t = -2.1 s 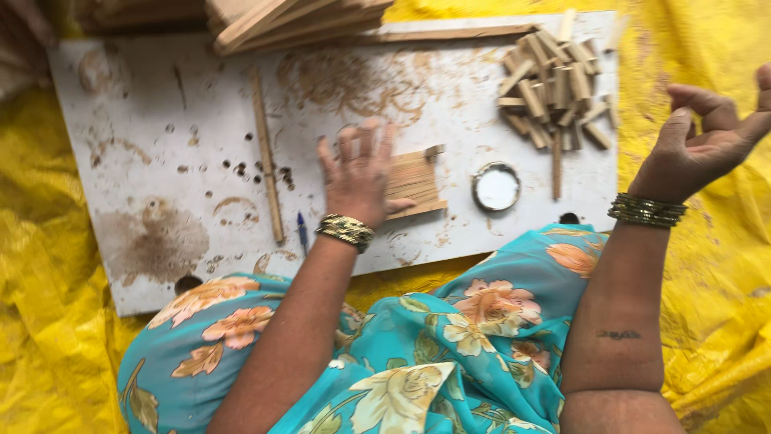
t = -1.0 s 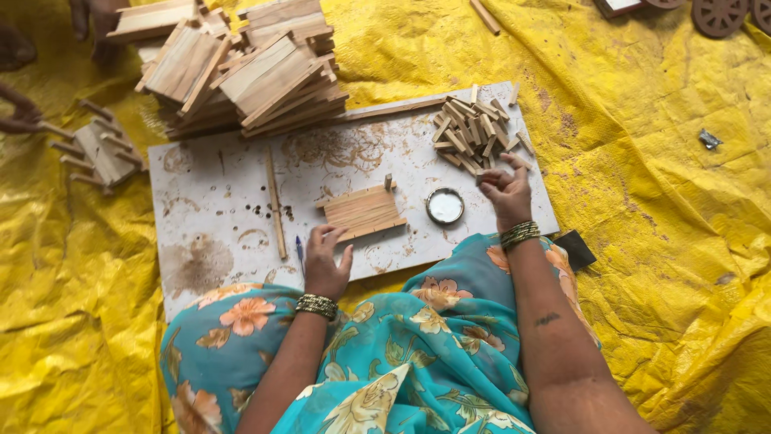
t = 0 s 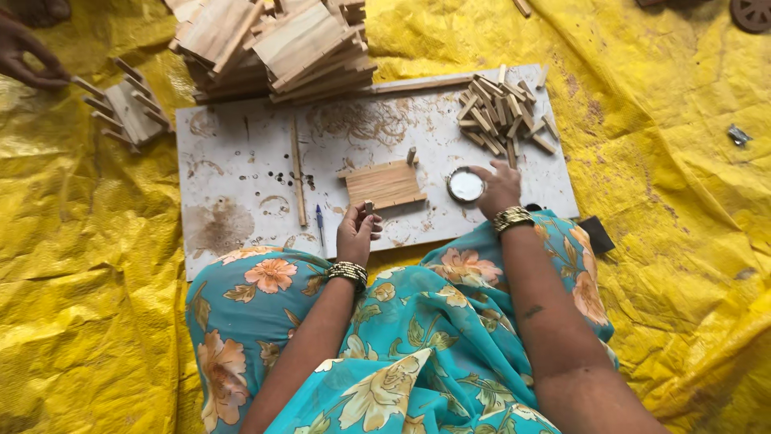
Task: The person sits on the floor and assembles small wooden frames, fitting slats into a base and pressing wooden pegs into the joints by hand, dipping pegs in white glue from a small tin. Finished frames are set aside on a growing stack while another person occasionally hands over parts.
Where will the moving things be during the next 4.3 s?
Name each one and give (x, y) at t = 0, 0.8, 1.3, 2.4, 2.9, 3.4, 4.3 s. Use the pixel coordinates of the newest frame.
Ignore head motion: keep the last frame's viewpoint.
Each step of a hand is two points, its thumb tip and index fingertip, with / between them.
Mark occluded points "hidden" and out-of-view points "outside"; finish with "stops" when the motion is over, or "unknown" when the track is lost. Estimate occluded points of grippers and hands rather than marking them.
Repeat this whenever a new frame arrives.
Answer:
short wooden peg: (367, 209) (385, 214) (388, 216) (403, 228) stops
left hand: (371, 215)/(374, 204) (386, 223)/(386, 214) (386, 224)/(387, 214) (406, 234)/(405, 227) stops

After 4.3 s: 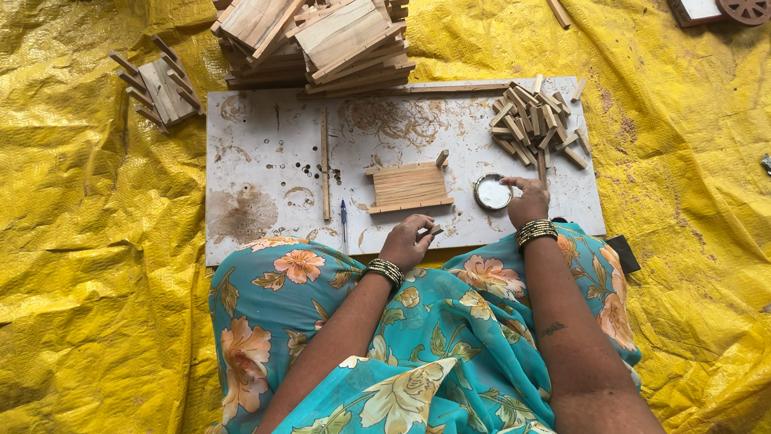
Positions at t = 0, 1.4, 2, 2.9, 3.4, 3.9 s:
short wooden peg: (430, 230) (430, 232) (428, 219) (426, 213) stops
left hand: (432, 237)/(432, 231) (431, 239)/(431, 232) (426, 226)/(426, 219) stops
right hand: (518, 202)/(500, 181) (514, 200)/(495, 185) (496, 203)/(489, 184) (462, 227)/(432, 205) (457, 226)/(429, 206) (459, 226)/(431, 195)

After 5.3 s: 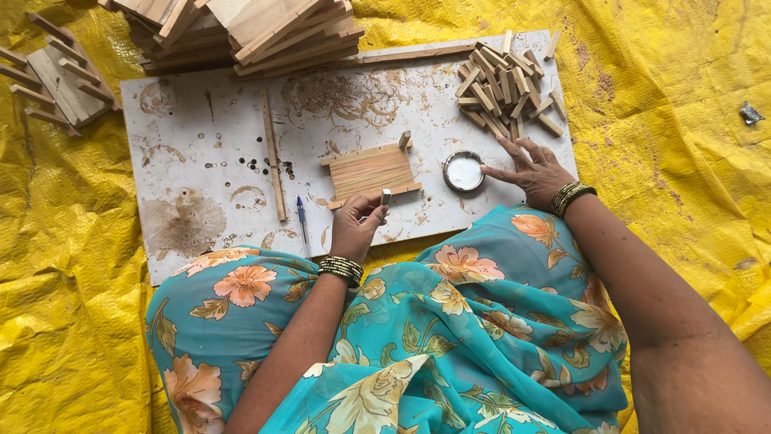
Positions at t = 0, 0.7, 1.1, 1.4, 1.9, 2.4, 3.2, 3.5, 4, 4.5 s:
short wooden peg: (385, 197) (382, 191) (388, 190) (395, 185) (429, 165) (414, 169) (409, 174) stops
left hand: (385, 209)/(387, 201) (383, 203)/(385, 194) (385, 197)/(382, 191) (391, 191)/(386, 185) (386, 198)/(383, 183) (400, 215)/(397, 185) (401, 221)/(403, 192) stops
right hand: (511, 195)/(479, 171) (528, 167)/(495, 138) (412, 200)/(429, 159) (400, 195)/(414, 161) (433, 167)/(456, 132) (415, 175)/(417, 144) (411, 177)/(414, 149) stops

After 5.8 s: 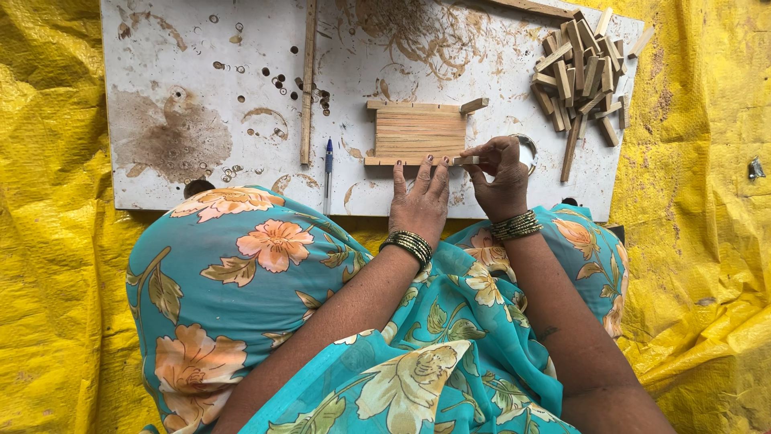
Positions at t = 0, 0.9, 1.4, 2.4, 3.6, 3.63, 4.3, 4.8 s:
left hand: (435, 208)/(445, 177) (435, 207)/(445, 175) (434, 208)/(445, 175) (432, 207)/(444, 179) (413, 179)/(425, 134) (412, 181)/(422, 135) (420, 164)/(421, 103) (424, 160)/(426, 101)
right hand: (465, 162)/(486, 146) (464, 164)/(485, 145) (464, 165)/(483, 144) (464, 172)/(493, 139) (581, 153)/(626, 141) (585, 154)/(631, 143) (650, 133)/(689, 120) (605, 135)/(640, 108)

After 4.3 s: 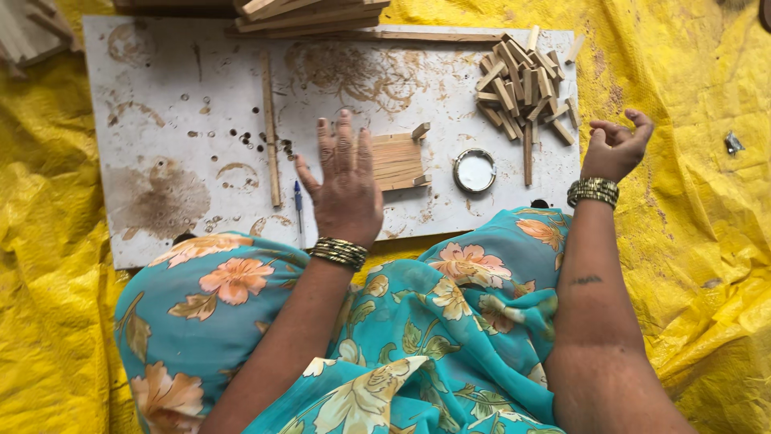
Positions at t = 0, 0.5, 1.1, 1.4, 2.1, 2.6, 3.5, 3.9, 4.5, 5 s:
short wooden peg: (561, 131) (560, 129) (422, 247) (412, 278) (390, 250) (398, 245) (380, 220) (386, 223) stops
left hand: (373, 185)/(360, 131) (377, 181)/(366, 128) (398, 263)/(418, 227) (395, 288)/(409, 247) (393, 252)/(391, 239) (399, 248)/(397, 238) (381, 225)/(374, 212) (388, 225)/(383, 216) (388, 223)/(380, 215) (391, 227)/(387, 220)
right hand: (601, 122)/(633, 103) (561, 131)/(586, 101) (429, 252)/(438, 210) (418, 264)/(422, 231) (496, 205)/(502, 157) (462, 197)/(471, 144) (497, 203)/(488, 167) (500, 203)/(486, 167) (519, 186)/(502, 158) (516, 189)/(508, 160)

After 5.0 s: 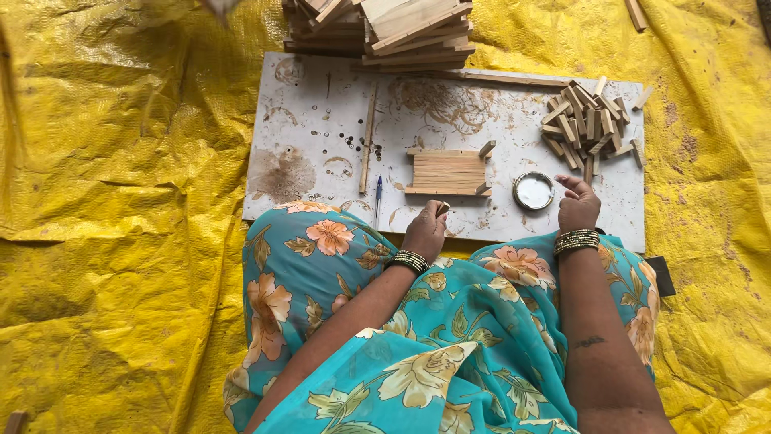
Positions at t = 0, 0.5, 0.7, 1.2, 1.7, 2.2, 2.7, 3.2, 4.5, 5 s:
short wooden peg: (442, 209) (433, 198) (378, 141) (436, 21) (347, 105) (468, 185) (485, 188) stops
left hand: (444, 214)/(442, 209) (438, 199)/(434, 193) (386, 154)/(387, 137) (450, 16)/outside (367, 108)/(343, 83) (474, 196)/(472, 184) (489, 198)/(488, 182) (492, 198)/(493, 182) (487, 199)/(491, 177) (481, 199)/(485, 180)
right hand: (563, 199)/(557, 172) (562, 187)/(557, 161) (559, 183)/(558, 157) (559, 172)/(560, 147) (556, 174)/(559, 149) (528, 204)/(528, 176) (514, 214)/(510, 186) (513, 214)/(506, 185) (520, 219)/(499, 182) (519, 214)/(495, 185)

